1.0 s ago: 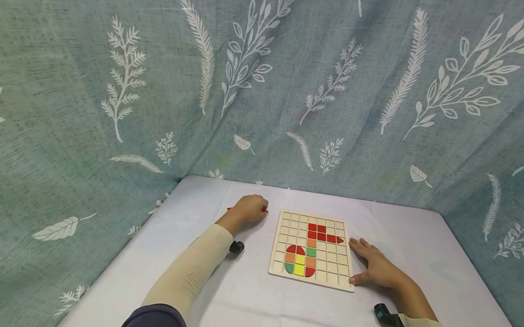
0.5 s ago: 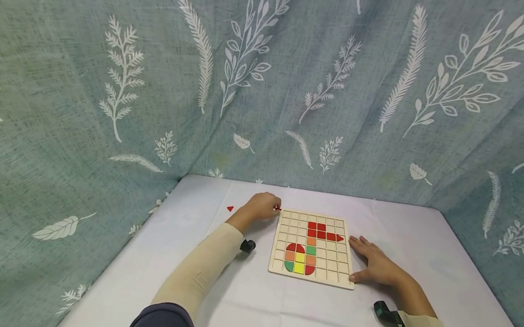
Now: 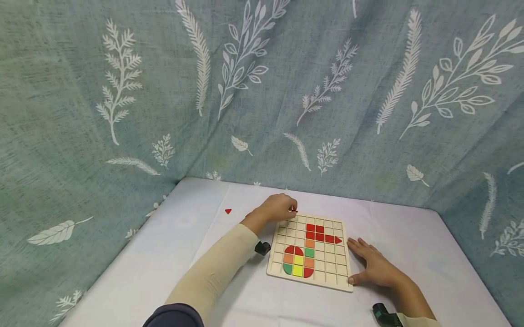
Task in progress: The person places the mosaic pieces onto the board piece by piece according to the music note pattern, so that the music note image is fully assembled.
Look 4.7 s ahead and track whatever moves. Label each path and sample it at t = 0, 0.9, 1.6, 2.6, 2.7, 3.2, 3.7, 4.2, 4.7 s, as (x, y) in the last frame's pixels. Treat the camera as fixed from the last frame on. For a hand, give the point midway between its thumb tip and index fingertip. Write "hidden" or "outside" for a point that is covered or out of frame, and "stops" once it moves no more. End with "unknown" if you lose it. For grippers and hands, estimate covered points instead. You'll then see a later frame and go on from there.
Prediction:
red triangular mosaic piece: (293, 211) (326, 224) (333, 229) stops
left hand: (285, 212) (315, 227) (321, 231) (320, 229) (319, 228) (318, 230) (315, 230) (316, 226) (318, 230)

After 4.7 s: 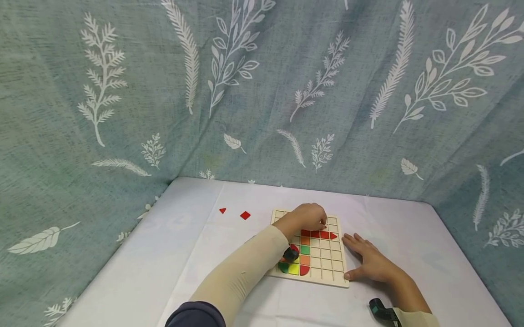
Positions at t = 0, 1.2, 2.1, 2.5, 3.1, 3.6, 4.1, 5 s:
red square mosaic piece: (245, 215) hidden (246, 213) (245, 213) (245, 213) (250, 210) (249, 210) (274, 207)
left hand: (314, 227) (265, 217) (239, 214) (237, 216) (237, 216) (242, 212) (240, 212) (265, 209)

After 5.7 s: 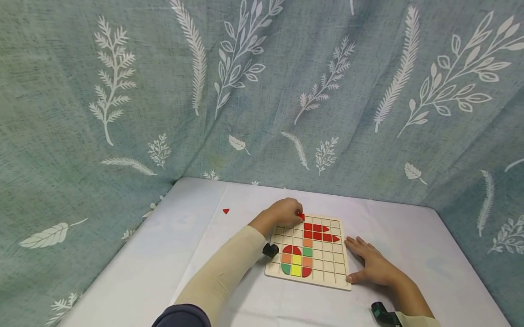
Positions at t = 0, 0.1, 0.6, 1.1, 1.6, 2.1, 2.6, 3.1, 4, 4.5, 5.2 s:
left hand: (292, 218) (293, 218) (298, 219) (299, 217) (297, 217) (285, 214) (269, 213) (245, 212) (218, 213) (218, 215) (223, 210)

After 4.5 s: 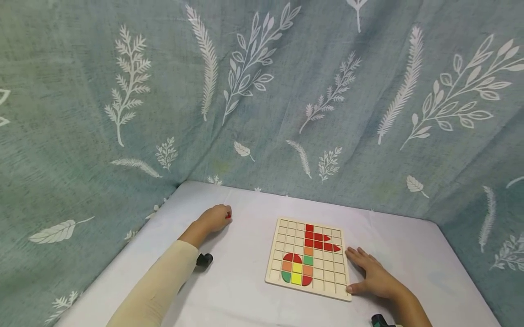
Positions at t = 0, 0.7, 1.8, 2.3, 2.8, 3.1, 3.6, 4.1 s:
red triangular mosaic piece: (228, 214) (233, 211) (262, 209) (286, 211) (307, 220) (315, 221) (322, 224) (324, 224)
left hand: (221, 219) (227, 214) (256, 212) (278, 214) (298, 223) (306, 225) (312, 226) (312, 226)

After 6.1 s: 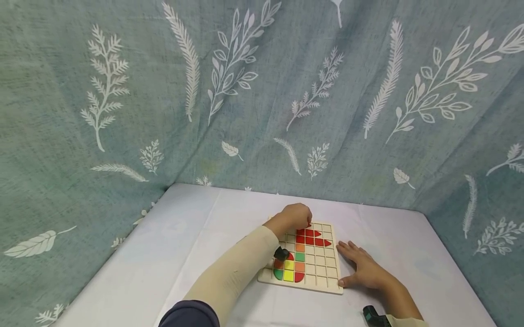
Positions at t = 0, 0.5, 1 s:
left hand: (299, 223) (285, 216) (249, 219)

